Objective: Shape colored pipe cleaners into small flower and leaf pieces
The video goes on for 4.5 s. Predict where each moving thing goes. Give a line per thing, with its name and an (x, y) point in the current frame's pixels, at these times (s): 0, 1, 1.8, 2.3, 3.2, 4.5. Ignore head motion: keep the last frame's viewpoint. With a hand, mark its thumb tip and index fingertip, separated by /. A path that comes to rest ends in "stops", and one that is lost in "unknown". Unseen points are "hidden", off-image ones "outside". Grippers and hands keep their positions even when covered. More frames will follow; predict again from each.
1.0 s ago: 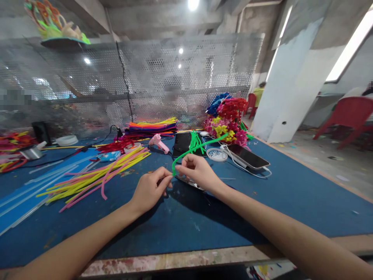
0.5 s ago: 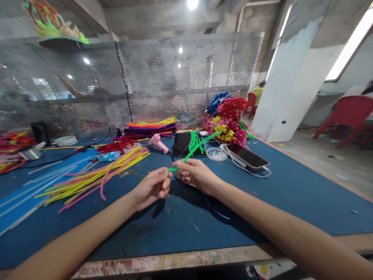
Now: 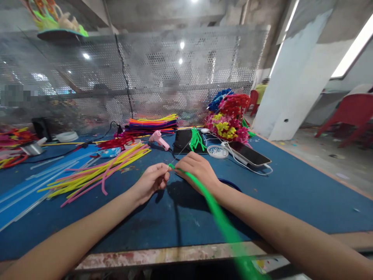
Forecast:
green pipe cleaner: (209, 198) (182, 173) (198, 172) (188, 148) (186, 172) (199, 179)
left hand: (170, 167)/(170, 171) (172, 173)/(171, 177) (170, 175)/(171, 177) (179, 177)/(179, 182) (173, 171)/(173, 177) (172, 167)/(171, 174)
right hand: (176, 170)/(175, 170) (183, 173)/(177, 172) (176, 161)/(179, 170) (177, 165)/(184, 156) (178, 171)/(177, 175) (178, 169)/(174, 170)

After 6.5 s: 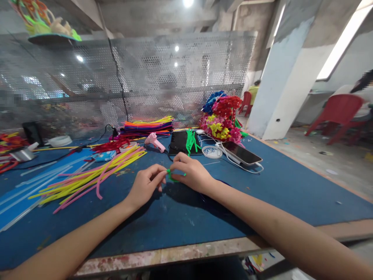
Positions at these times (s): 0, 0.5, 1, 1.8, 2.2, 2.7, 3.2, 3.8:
green pipe cleaner: (173, 177) (173, 184) (180, 177) (184, 185) (193, 171) (177, 164) (179, 136) (204, 188)
thin metal wire: (206, 164) (209, 165) (204, 169) hidden hidden hidden (191, 149) hidden
left hand: (167, 172)/(168, 178) (166, 174)/(164, 181) (166, 174)/(166, 179) (164, 168)/(164, 175) (169, 172)/(168, 179) (173, 179)/(170, 186) (166, 168)/(167, 174) (170, 171)/(168, 180)
right hand: (173, 176)/(170, 172) (169, 179)/(166, 173) (169, 171)/(168, 173) (175, 177)/(173, 178) (172, 164)/(173, 165) (173, 172)/(176, 164) (169, 166)/(164, 166) (172, 175)/(168, 172)

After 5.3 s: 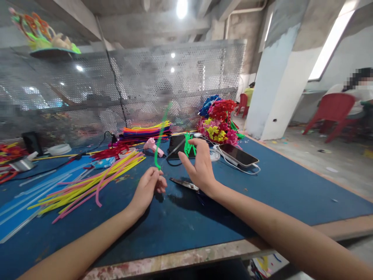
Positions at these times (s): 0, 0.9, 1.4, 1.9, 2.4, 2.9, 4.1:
green pipe cleaner: (160, 138) (137, 143) (137, 164) (139, 167) (140, 169) (158, 216) (119, 169)
thin metal wire: (174, 150) (165, 143) (147, 162) (126, 186) (131, 183) (141, 188) hidden
left hand: (162, 171)/(164, 175) (168, 175)/(169, 180) (166, 175)/(167, 171) (164, 173)/(166, 173) (165, 175)/(166, 173) (165, 182)/(167, 187) (167, 177)/(166, 180)
right hand: (181, 154)/(187, 144) (166, 172)/(165, 175) (172, 170)/(170, 170) (167, 177)/(166, 177) (169, 177)/(168, 180) (168, 177)/(169, 181) (171, 176)/(171, 179)

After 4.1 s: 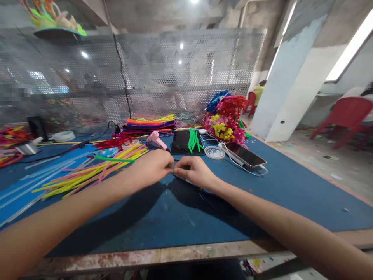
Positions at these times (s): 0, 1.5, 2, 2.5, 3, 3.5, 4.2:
green pipe cleaner: (122, 160) (165, 176) (170, 168) (177, 167) (168, 170) (172, 166) (170, 170)
thin metal wire: hidden (147, 214) (154, 200) (160, 187) (147, 207) hidden hidden
left hand: (171, 172)/(170, 175) (175, 170)/(169, 180) (180, 168)/(180, 169) (178, 165)/(178, 170) (176, 173)/(175, 174) (175, 170)/(176, 169) (178, 171)/(177, 170)
right hand: (175, 171)/(175, 174) (178, 177)/(178, 180) (183, 161)/(183, 165) (181, 166)/(183, 169) (179, 171)/(179, 172) (180, 165)/(180, 168) (181, 167)/(182, 171)

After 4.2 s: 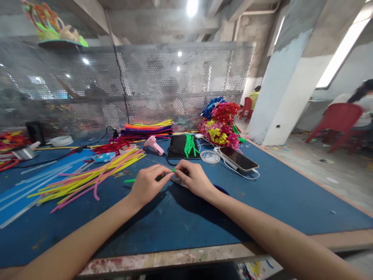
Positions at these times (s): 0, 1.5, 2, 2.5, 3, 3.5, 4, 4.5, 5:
green pipe cleaner: (165, 174) (173, 186) (174, 172) (174, 171) (178, 191) (180, 192) (179, 189) (175, 182) (174, 169)
thin metal wire: hidden (143, 202) (144, 205) (145, 208) (146, 212) (152, 218) (165, 206) (152, 194) (140, 182)
left hand: (172, 175)/(172, 174) (173, 182)/(170, 188) (173, 174)/(172, 179) (173, 172)/(172, 176) (176, 189)/(175, 191) (178, 190)/(176, 193) (178, 187)/(175, 191) (174, 181)/(173, 184) (172, 173)/(173, 174)
right hand: (176, 171)/(177, 175) (179, 190)/(180, 192) (180, 174)/(179, 177) (176, 170)/(176, 173) (183, 192)/(182, 193) (186, 196)/(185, 197) (187, 193)/(187, 193) (183, 186)/(182, 187) (178, 166)/(176, 170)

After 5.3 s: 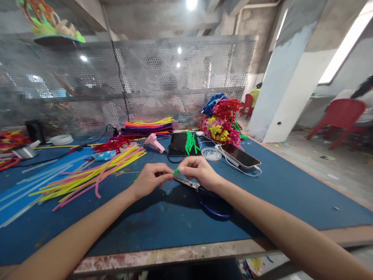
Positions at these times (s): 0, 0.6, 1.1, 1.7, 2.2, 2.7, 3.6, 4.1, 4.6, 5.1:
green pipe cleaner: (176, 172) (174, 169) (177, 187) (175, 167) (176, 176) (178, 181) (176, 173) (179, 179) (177, 163) (175, 169)
thin metal wire: (133, 173) (154, 187) (170, 199) (161, 190) (153, 183) (156, 181) (162, 178) (152, 213) (158, 192) (163, 174)
left hand: (174, 175)/(174, 179) (172, 173)/(170, 178) (175, 183)/(176, 186) (172, 169)/(173, 172) (172, 171)/(173, 175) (176, 178)/(177, 183) (174, 170)/(173, 176) (175, 174)/(175, 179) (173, 168)/(175, 168) (173, 167)/(172, 172)
right hand: (178, 169)/(180, 172) (179, 166)/(181, 167) (181, 194)/(181, 192) (180, 166)/(180, 169) (181, 178)/(181, 178) (184, 184)/(183, 185) (180, 168)/(181, 172) (185, 182)/(185, 183) (183, 160)/(183, 163) (181, 165)/(180, 168)

